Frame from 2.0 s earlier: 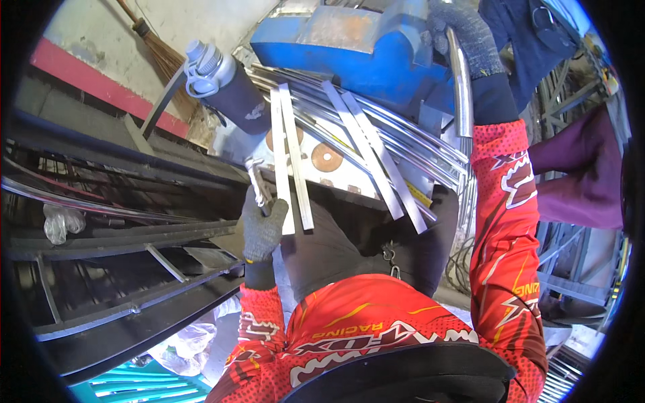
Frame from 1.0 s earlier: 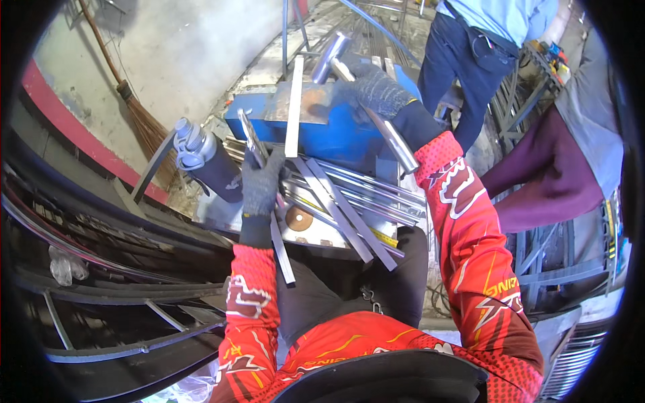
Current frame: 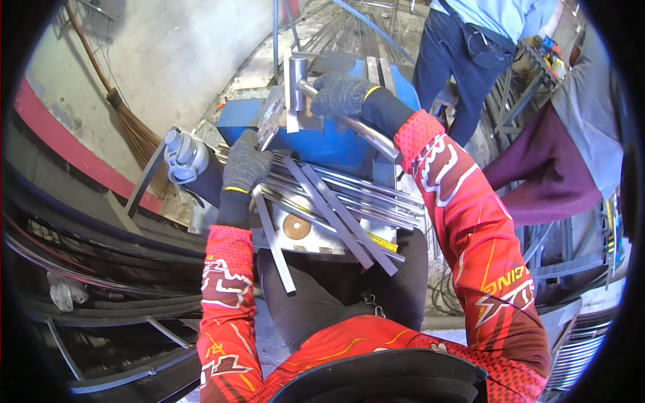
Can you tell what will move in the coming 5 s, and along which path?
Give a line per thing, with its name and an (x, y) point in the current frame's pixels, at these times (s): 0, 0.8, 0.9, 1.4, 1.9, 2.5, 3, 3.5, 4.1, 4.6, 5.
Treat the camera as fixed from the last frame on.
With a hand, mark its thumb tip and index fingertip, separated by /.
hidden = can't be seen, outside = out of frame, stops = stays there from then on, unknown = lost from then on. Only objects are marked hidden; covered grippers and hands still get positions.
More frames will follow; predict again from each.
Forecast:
steel T-shaped hammer: (333, 108) (331, 112) (333, 112) (330, 112) (331, 111) (338, 118) (333, 84) (331, 113) (323, 113) (334, 110) (328, 114)
locking pliers: (266, 131) (268, 132) (270, 131) (270, 131) (270, 130) (273, 128) (276, 129) (273, 125) (258, 120) (267, 137) (270, 154)
flat metal strip: (290, 93) (292, 97) (294, 97) (292, 96) (293, 96) (294, 89) (292, 85) (289, 94) (289, 95) (293, 104) (293, 116)
left hand: (264, 150)/(256, 142) (259, 149)/(254, 139) (260, 150)/(255, 140) (260, 150)/(255, 142) (260, 151)/(256, 143) (264, 149)/(255, 134) (264, 147)/(257, 138) (262, 144)/(255, 131) (285, 129)/(275, 137) (296, 146)/(286, 145) (296, 169)/(287, 168)
right hand: (317, 114)/(317, 108) (322, 112)/(321, 109) (322, 112)/(322, 110) (318, 112)/(319, 111) (318, 110)/(318, 107) (316, 109)/(317, 103) (304, 58)/(304, 42) (303, 103)/(306, 90) (300, 111)/(300, 101) (311, 105)/(317, 100) (303, 110)/(309, 103)

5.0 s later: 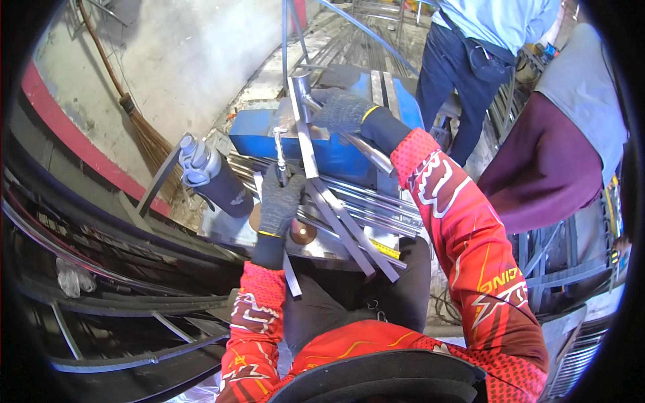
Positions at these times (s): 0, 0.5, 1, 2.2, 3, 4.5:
steel T-shaped hammer: (336, 125) (339, 125) (338, 125) (337, 126) (336, 148) (340, 127)
locking pliers: (280, 161) (285, 146) (285, 145) (287, 143) (286, 139) (294, 167)
flat metal strip: (302, 127) (304, 126) (304, 126) (304, 126) (305, 129) (311, 147)
left hand: (304, 177)/(296, 176) (276, 166)/(269, 160) (276, 164)/(270, 158) (276, 163)/(270, 154) (282, 155)/(272, 143) (313, 186)/(308, 187)

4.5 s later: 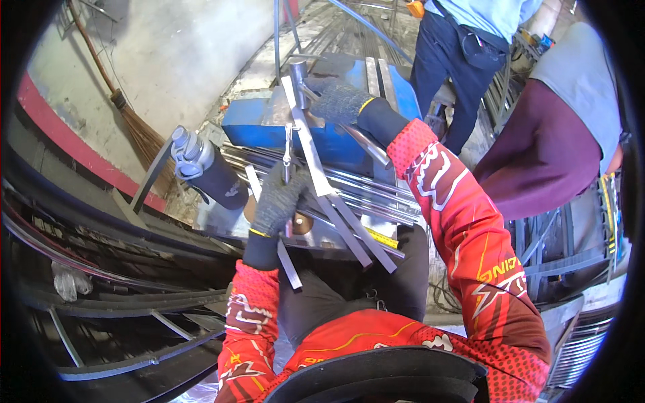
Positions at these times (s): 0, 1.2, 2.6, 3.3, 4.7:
steel T-shaped hammer: (334, 115) (327, 119) (326, 118) (347, 114) (337, 107)
locking pliers: (287, 156) (281, 132) (282, 131) (285, 130) (294, 150)
left hand: (307, 175)/(303, 176) (274, 151)/(265, 145) (273, 149)/(266, 144) (282, 149)/(266, 134) (312, 165)/(307, 163)
right hand: (310, 109)/(309, 101) (313, 108)/(300, 89) (313, 114)/(303, 91) (322, 99)/(316, 79) (316, 97)/(315, 89)

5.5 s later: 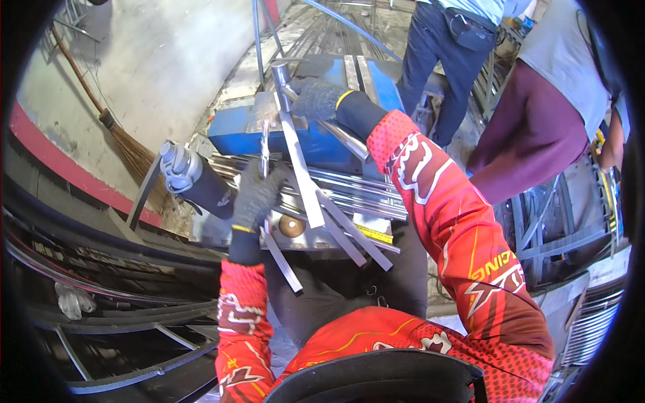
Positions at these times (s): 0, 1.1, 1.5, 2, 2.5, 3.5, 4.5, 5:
steel T-shaped hammer: (315, 115) (306, 118) (305, 117) (305, 117) (304, 118) (338, 72) (316, 117) (326, 124)
locking pliers: (265, 153) (265, 134) (264, 133) (264, 132) (265, 132) (273, 129) (271, 144) (289, 148)
flat metal strip: (297, 159) (290, 166) (290, 166) (291, 166) (291, 167) (300, 159) (301, 166) (314, 157)
left hand: (282, 176)/(278, 173) (257, 152)/(251, 143) (257, 152)/(250, 143) (259, 152)/(251, 141) (259, 151)/(251, 140) (270, 153)/(254, 136) (287, 150)/(290, 157) (302, 155)/(296, 158)
right hand: (293, 106)/(295, 104) (288, 109)/(291, 110) (288, 109)/(290, 109) (289, 109)/(291, 109) (285, 107)/(286, 107) (288, 21)/(280, 6) (293, 115)/(289, 105) (302, 125)/(291, 111)

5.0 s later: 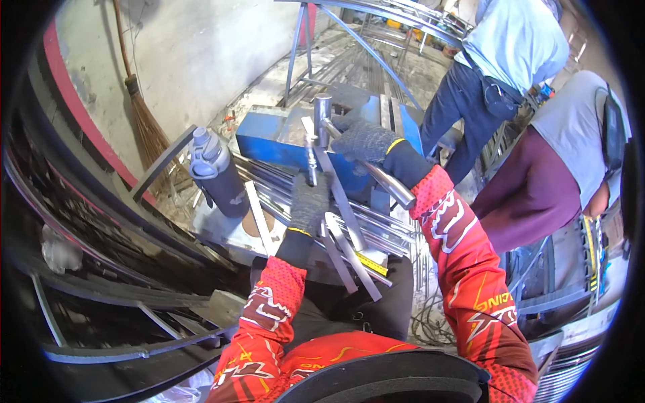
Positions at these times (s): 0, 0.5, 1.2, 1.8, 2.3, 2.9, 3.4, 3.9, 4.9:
steel T-shaped hammer: (356, 154) (354, 152) (358, 154) (360, 154) (357, 154) (356, 154) (367, 147) (328, 133) (347, 163)
locking pliers: (311, 167) (282, 127) (292, 131) (293, 131) (288, 132) (290, 132) (299, 130) (290, 129) (294, 184)
left hand: (322, 177)/(316, 178) (277, 142)/(265, 134) (293, 143)/(284, 128) (290, 143)/(285, 132) (288, 144)/(282, 133) (288, 144)/(280, 133) (293, 142)/(287, 130) (287, 141)/(280, 133) (323, 186)/(318, 183)
right hand: (335, 149)/(326, 134) (334, 146)/(333, 143) (341, 146)/(339, 147) (344, 146)/(342, 143) (336, 146)/(331, 141) (336, 146)/(333, 142) (346, 131)/(341, 113) (316, 108)/(318, 99) (326, 154)/(323, 144)

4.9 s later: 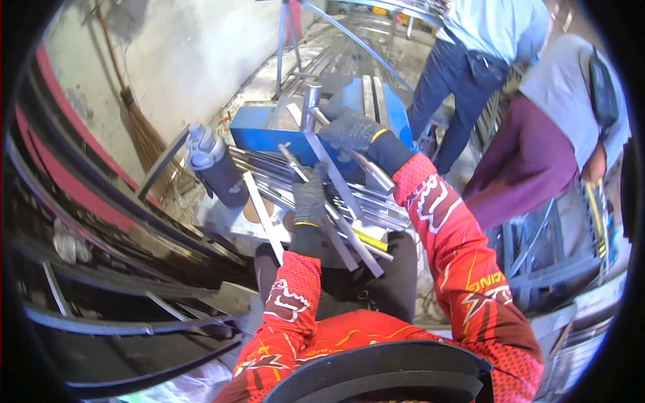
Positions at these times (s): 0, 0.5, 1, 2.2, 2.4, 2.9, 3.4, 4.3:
steel T-shaped hammer: (343, 141) (377, 101) (378, 104) (373, 111) (374, 109) (356, 112) (344, 120) (334, 121)
locking pliers: (295, 166) (317, 215) (333, 202) (256, 253) (249, 238) (286, 133) (288, 145) (284, 137)
flat metal strip: (326, 163) (324, 203) (323, 200) (332, 198) stops
flat metal strip: (268, 227) (268, 227) (268, 227) (276, 232) (271, 204) (307, 125) (308, 113) (311, 107)
left hand: (323, 166)/(318, 164) (336, 226)/(323, 217) (336, 220)/(327, 208) (282, 265)/(263, 247) (282, 245)/(259, 224) (303, 149)/(294, 140) (311, 155)/(294, 140) (277, 155)/(275, 140)
right hand: (321, 134)/(318, 126) (363, 78)/(369, 88) (369, 83)/(368, 91) (362, 86)/(360, 94) (362, 88)/(353, 89) (340, 102)/(339, 103) (326, 122)/(329, 117) (329, 121)/(327, 116)

